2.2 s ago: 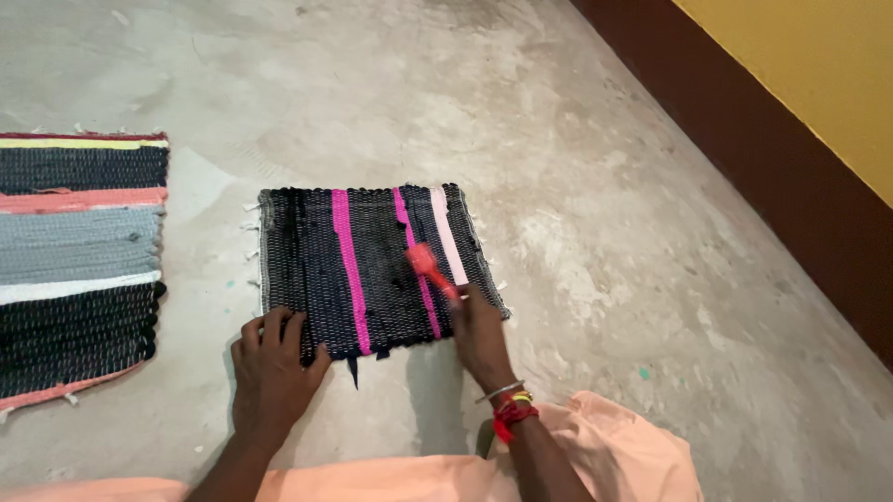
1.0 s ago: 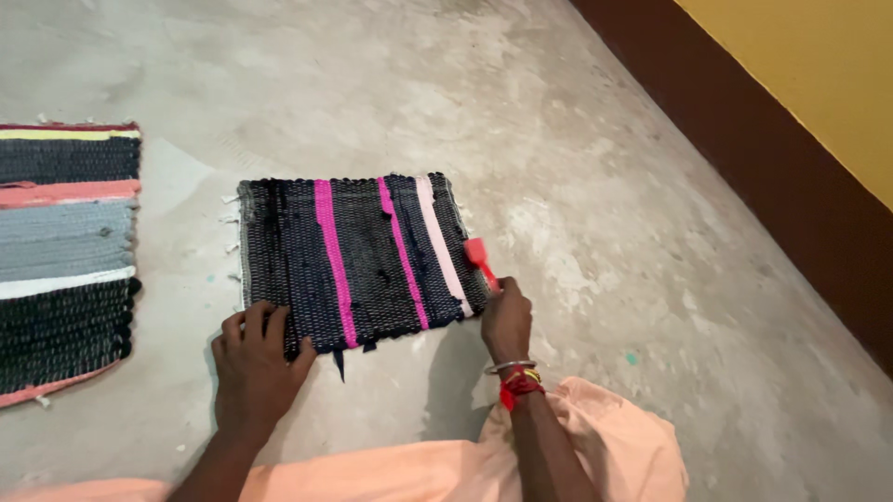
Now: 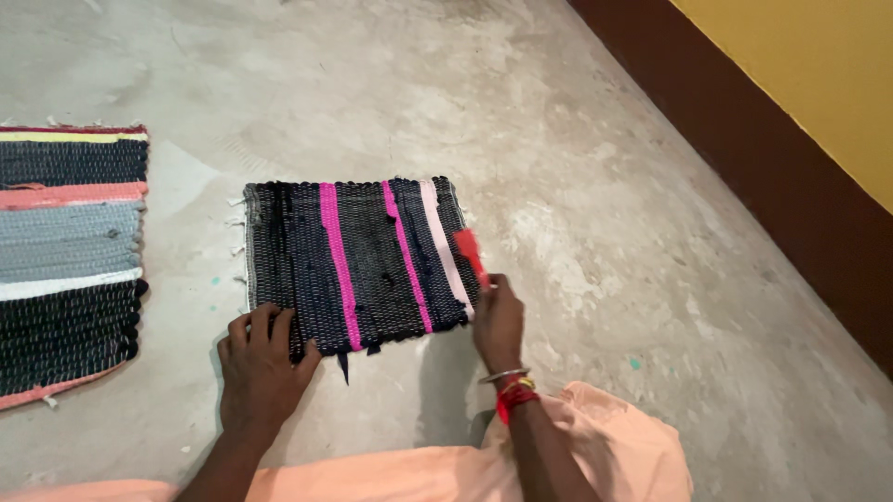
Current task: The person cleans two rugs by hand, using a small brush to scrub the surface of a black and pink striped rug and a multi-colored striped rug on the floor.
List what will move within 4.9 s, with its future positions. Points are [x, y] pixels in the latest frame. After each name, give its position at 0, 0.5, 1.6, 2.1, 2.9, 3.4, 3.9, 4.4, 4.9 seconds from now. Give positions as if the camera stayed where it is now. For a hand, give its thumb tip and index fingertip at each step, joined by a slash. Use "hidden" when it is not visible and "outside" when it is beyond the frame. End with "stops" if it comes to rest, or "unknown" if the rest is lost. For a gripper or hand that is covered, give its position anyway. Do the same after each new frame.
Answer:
small red brush: [473, 257] [448, 263] [492, 269] [413, 286] [378, 307] [482, 282] [443, 293] [470, 289] [506, 296]
right hand: [486, 288]/[486, 282] [469, 289]/[469, 282] [500, 292]/[503, 291] [440, 313]/[444, 315] [413, 332]/[416, 325] [490, 306]/[494, 311] [470, 313]/[476, 319] [475, 307]/[473, 287] [513, 305]/[511, 296]

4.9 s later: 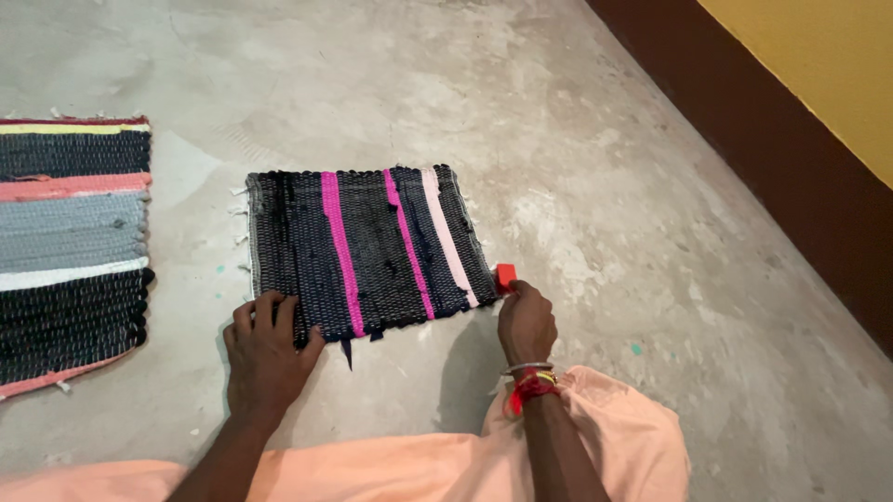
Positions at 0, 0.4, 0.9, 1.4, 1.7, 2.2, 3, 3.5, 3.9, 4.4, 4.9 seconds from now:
small red brush: [508, 282] [426, 296] [440, 292] [486, 297] [449, 292] [500, 296] [505, 293] [419, 309] [498, 285] [481, 289] [415, 281]
right hand: [514, 290]/[512, 282] [440, 307]/[439, 296] [457, 305]/[458, 295] [506, 304]/[506, 303] [465, 306]/[464, 298] [521, 305]/[521, 304] [516, 303]/[520, 300] [444, 319]/[444, 312] [507, 298]/[510, 298] [497, 298]/[499, 297] [438, 302]/[430, 288]

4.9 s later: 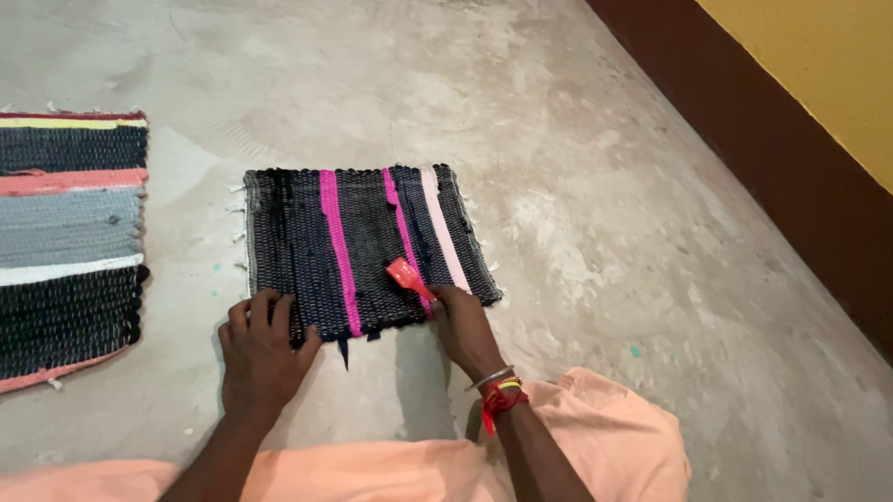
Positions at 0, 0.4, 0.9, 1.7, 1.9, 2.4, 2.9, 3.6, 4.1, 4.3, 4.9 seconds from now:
small red brush: [413, 282] [483, 261] [479, 266] [477, 262] [423, 260] [488, 262] [446, 263] [439, 263] [391, 276] [445, 263] [447, 262]
right hand: [437, 303]/[428, 289] [497, 280]/[496, 271] [494, 288]/[495, 280] [492, 278]/[492, 272] [446, 284]/[444, 270] [500, 283]/[497, 274] [469, 282]/[469, 271] [460, 285]/[460, 274] [427, 293]/[423, 281] [471, 285]/[469, 273] [467, 283]/[465, 273]

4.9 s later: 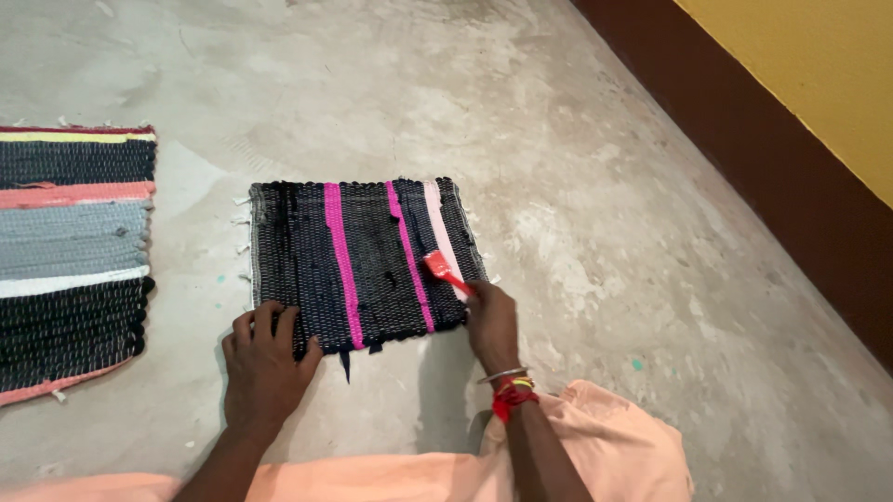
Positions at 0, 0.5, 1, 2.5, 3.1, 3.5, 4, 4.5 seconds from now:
small red brush: [448, 275] [398, 292] [442, 273] [396, 294] [481, 296] [383, 316] [467, 292] [440, 311]
black rug with pink stripes: [368, 264] [369, 264] [367, 262] [357, 258] [368, 250] [368, 239] stops
left hand: [314, 343]/[290, 311] [311, 345]/[290, 311] [304, 332]/[285, 305] [329, 349]/[301, 318] [335, 349]/[304, 295] [318, 340]/[304, 300] stops
right hand: [467, 296]/[466, 286] [432, 305]/[431, 294] [467, 298]/[468, 288] [415, 312]/[420, 305] [493, 308]/[500, 315] [404, 336]/[407, 333] [481, 313]/[484, 312] [463, 320]/[465, 321]

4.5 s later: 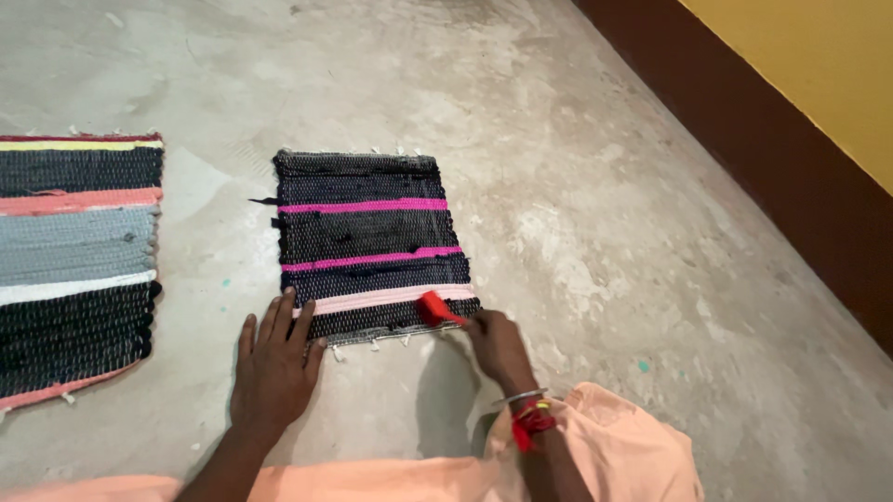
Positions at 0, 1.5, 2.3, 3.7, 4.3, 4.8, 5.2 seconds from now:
small red brush: [444, 312] [417, 323] [417, 311] [455, 275] [462, 283] [426, 279] [439, 282]
right hand: [467, 321]/[469, 322] [443, 331]/[444, 325] [440, 321]/[440, 314] [469, 296]/[469, 285] [476, 301]/[474, 294] [444, 301]/[444, 288] [456, 301]/[454, 292]

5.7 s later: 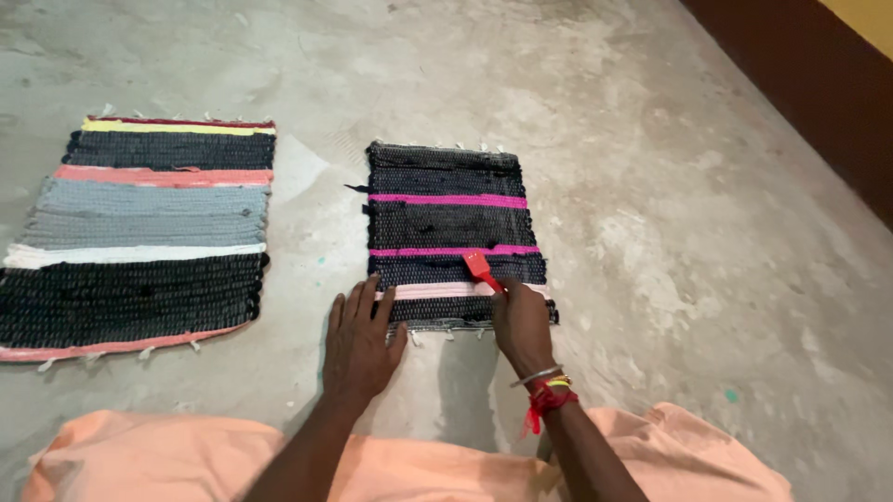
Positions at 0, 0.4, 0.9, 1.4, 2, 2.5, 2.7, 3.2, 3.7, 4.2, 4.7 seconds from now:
small red brush: [486, 275] [456, 278] [427, 280] [412, 281] [442, 268] [426, 253] [412, 256] [447, 241] [427, 248] [455, 232] [475, 234]
black rug with pink stripes: [453, 233] [428, 234] [393, 240] [382, 238] stops
left hand: [404, 326]/[388, 288] [385, 306]/[360, 290] [361, 298]/[337, 306] [351, 302]/[323, 302] stops
right hand: [500, 293]/[500, 282] [472, 295]/[471, 283] [443, 299]/[442, 288] [427, 297]/[428, 283] [461, 285]/[461, 273] [445, 270]/[445, 259] [428, 270]/[428, 259] [462, 257]/[462, 247] [449, 260]/[448, 251] [470, 247]/[471, 238] [487, 246]/[490, 237]

